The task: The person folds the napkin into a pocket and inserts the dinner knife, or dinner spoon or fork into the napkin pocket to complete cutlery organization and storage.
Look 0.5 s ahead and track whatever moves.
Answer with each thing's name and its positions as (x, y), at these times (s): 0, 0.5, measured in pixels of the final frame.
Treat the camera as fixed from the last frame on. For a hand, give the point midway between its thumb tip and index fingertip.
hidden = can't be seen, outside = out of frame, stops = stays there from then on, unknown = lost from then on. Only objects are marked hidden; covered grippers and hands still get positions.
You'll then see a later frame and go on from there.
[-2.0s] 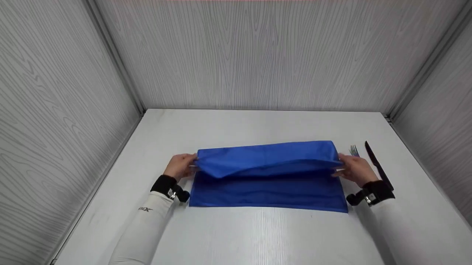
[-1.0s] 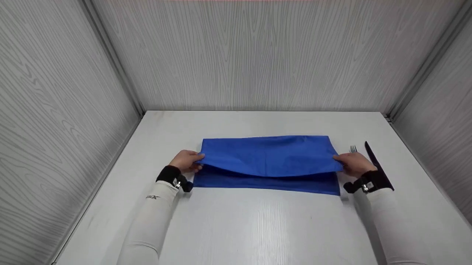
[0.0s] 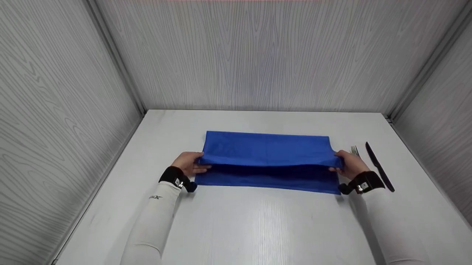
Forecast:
left hand: (201, 151) (202, 163)
right hand: (330, 152) (329, 170)

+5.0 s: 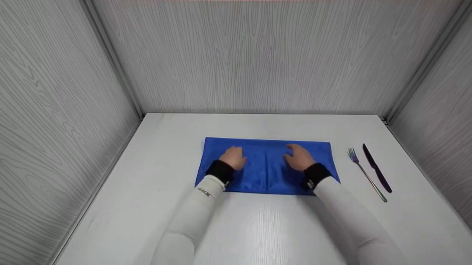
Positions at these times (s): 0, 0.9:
right hand: (283, 147) (268, 145)

